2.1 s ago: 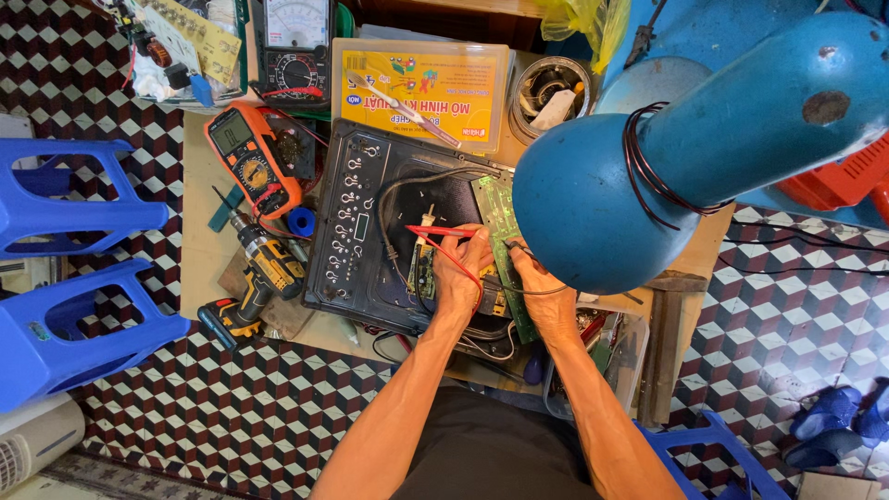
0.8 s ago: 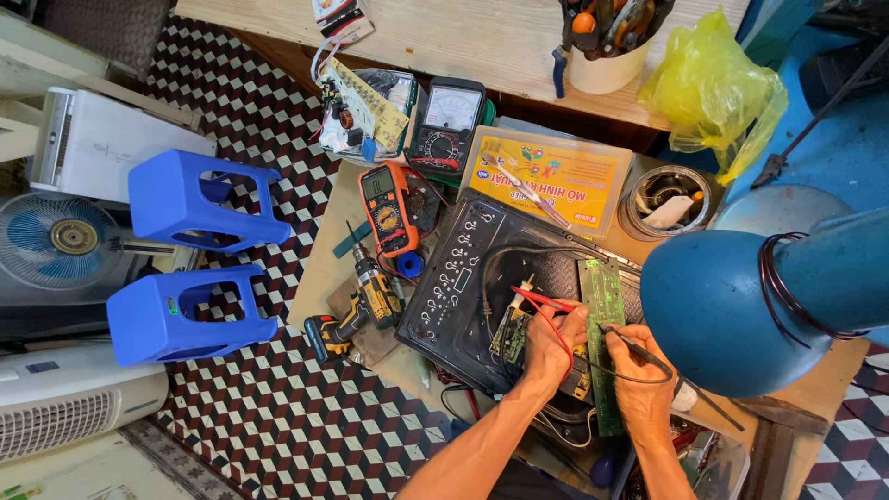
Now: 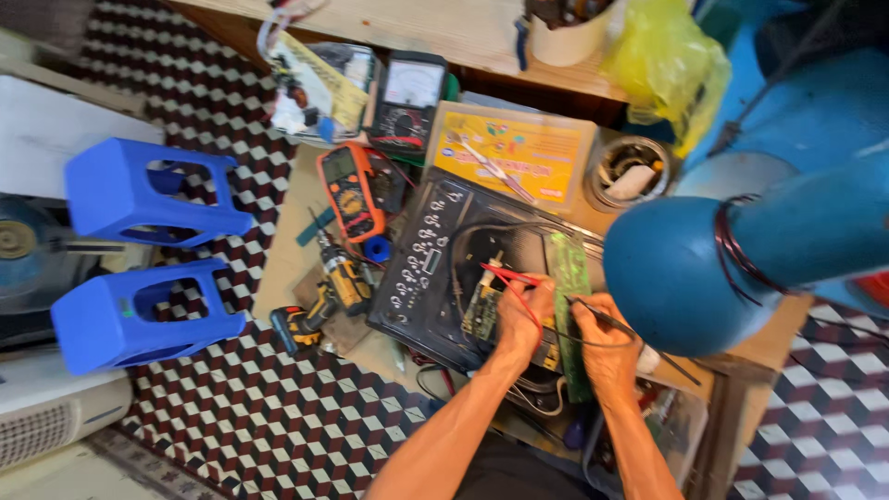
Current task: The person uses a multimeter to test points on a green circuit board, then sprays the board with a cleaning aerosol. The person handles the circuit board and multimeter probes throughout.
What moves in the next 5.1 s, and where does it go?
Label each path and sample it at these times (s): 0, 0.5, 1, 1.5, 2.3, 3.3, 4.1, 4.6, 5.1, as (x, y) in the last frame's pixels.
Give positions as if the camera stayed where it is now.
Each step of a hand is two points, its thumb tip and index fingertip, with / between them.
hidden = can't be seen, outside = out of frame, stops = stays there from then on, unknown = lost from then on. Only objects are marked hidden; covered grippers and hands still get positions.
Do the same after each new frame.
red multimeter probe: (517, 276) (517, 278) (517, 277) (517, 279) (519, 285) (522, 279) (512, 337) stops
black multimeter probe: (606, 318) (603, 318) (601, 317) (602, 319) (608, 326) (643, 393) (614, 444) (638, 399) (654, 395)
left hand: (550, 284)/(549, 280) (550, 286)/(550, 282) (553, 287)/(550, 283) (552, 288)/(551, 284) (551, 293)/(547, 290) (556, 290)/(556, 285) (548, 351)/(547, 345) (550, 349)/(553, 346) (542, 344)/(555, 343)
right hand: (579, 305)/(581, 306) (580, 307)/(581, 308) (579, 308)/(581, 307) (581, 309)/(585, 309) (581, 314)/(584, 312) (616, 374)/(622, 369) (588, 427)/(592, 411) (610, 379)/(615, 373) (625, 379)/(629, 369)

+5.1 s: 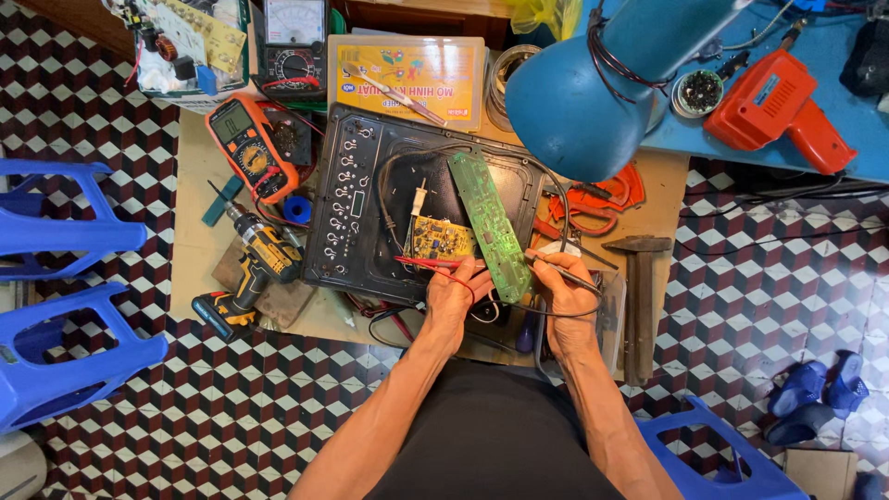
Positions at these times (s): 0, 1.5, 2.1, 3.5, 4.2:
red multimeter probe: (435, 264) (435, 270) (462, 265) (439, 258) (434, 255)
black multimeter probe: (568, 274) (550, 294) (564, 296) (554, 296) (536, 279)
left hand: (467, 259)/(479, 257) (466, 267)/(476, 266) (499, 273)/(510, 265) (471, 255)/(475, 253) (465, 253)/(469, 253)
right hand: (542, 268)/(545, 259) (521, 286)/(524, 279) (545, 282)/(530, 269) (527, 289)/(528, 280) (505, 277)/(508, 267)

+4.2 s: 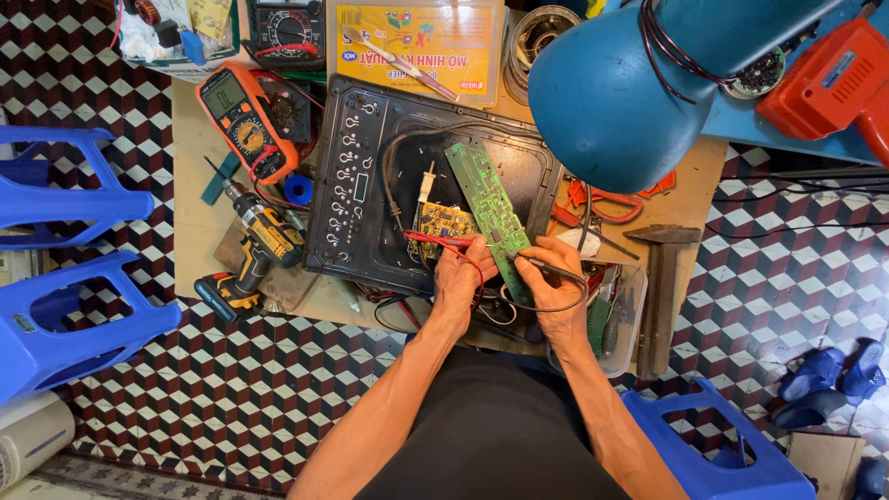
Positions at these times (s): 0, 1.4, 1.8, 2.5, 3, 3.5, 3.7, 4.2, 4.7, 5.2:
long green circuit board: (493, 219) (507, 216) (507, 213) (519, 191) (533, 171) (528, 148) (549, 134) (553, 141) (524, 138) (524, 139)
red multimeter probe: (444, 240) (467, 235) (460, 244) (466, 238) (477, 220) (478, 201) (483, 200) (489, 201) (480, 195) (481, 196)
black multimeter probe: (554, 269) (567, 255) (569, 258) (600, 246) (620, 240) (632, 230) (641, 225) (646, 222) (638, 219) (635, 220)
left hand: (478, 239)/(481, 238) (503, 241)/(501, 234) (507, 246)/(495, 241) (527, 235)/(507, 226) (544, 215)/(523, 192) (549, 193)/(547, 165) (553, 192)/(552, 159) (560, 190)/(553, 158) (547, 188)/(543, 168) (548, 186)/(545, 163)
right hand: (521, 267)/(524, 256) (534, 250)/(536, 242) (534, 254)/(537, 245) (566, 242)/(569, 233) (584, 232)/(591, 219) (584, 219)/(593, 208) (596, 212)/(606, 200) (599, 206)/(609, 199) (589, 208)/(596, 197) (587, 208)/(596, 198)

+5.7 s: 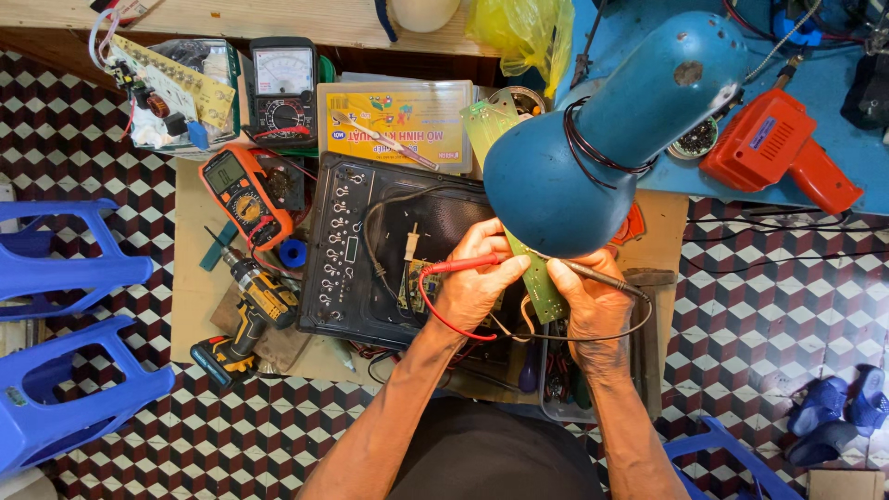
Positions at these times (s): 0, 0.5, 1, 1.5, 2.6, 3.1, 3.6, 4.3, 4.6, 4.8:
long green circuit board: (514, 225) (514, 231) (516, 237) (516, 238) (523, 242) (520, 240) (513, 242) (510, 240) (515, 244) (518, 245)
red multimeter probe: (467, 262) (467, 266) (470, 270) (471, 271) (431, 263) (449, 271) stops
black multimeter probe: (597, 275) (590, 278) (588, 285) (582, 293) (590, 283) (586, 285) (585, 287) (567, 287) (571, 290) (574, 291)
left hand: (524, 259)/(518, 221) (524, 260)/(518, 225) (523, 265)/(517, 229) (524, 265)/(520, 230) (465, 253)/(486, 244) (483, 262)/(491, 252) (492, 265)/(502, 261) (489, 268)/(492, 263) (493, 269)/(498, 263) (495, 269)/(502, 263)
right hand: (554, 268)/(561, 261) (549, 270)/(552, 261) (547, 274)/(554, 264) (542, 280)/(551, 268) (558, 277)/(564, 268) (553, 280)/(560, 271) (550, 279)/(557, 270) (532, 283)/(537, 273) (535, 280)/(540, 272) (540, 279)/(545, 271)

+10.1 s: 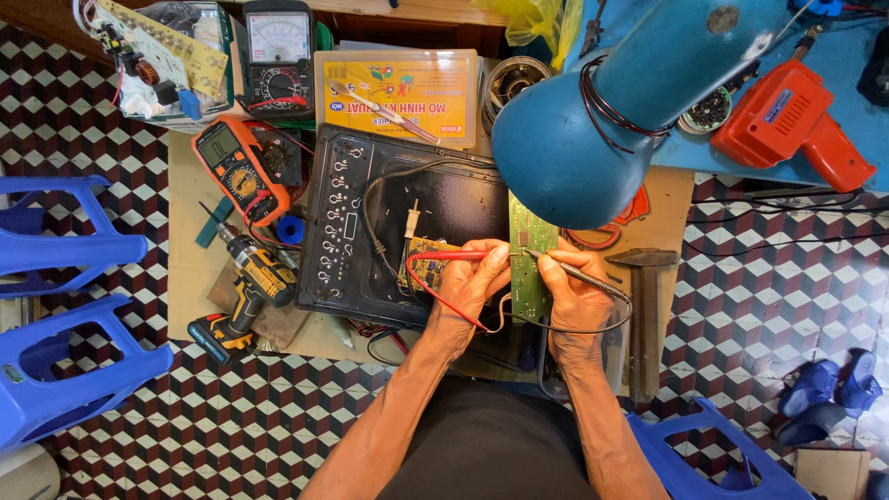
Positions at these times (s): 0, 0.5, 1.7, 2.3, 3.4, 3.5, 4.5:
long green circuit board: (528, 228) (528, 227) (528, 225) (525, 224) (526, 224) (526, 224) (482, 209)
red multimeter probe: (458, 256) (458, 254) (457, 256) (456, 257) (456, 255) (456, 255) (417, 248)
black multimeter probe: (582, 275) (581, 275) (580, 275) (579, 276) (578, 277) (579, 277) (537, 259)
left hand: (498, 248)/(510, 247) (498, 250)/(508, 247) (496, 251)/(507, 250) (496, 251)/(506, 248) (496, 251)/(506, 248) (496, 251)/(506, 248) (455, 245)/(463, 242)
right hand: (545, 261)/(554, 256) (545, 262)/(552, 257) (544, 262)/(550, 256) (542, 261)/(548, 257) (541, 263)/(548, 258) (541, 263)/(547, 259) (501, 250)/(506, 245)

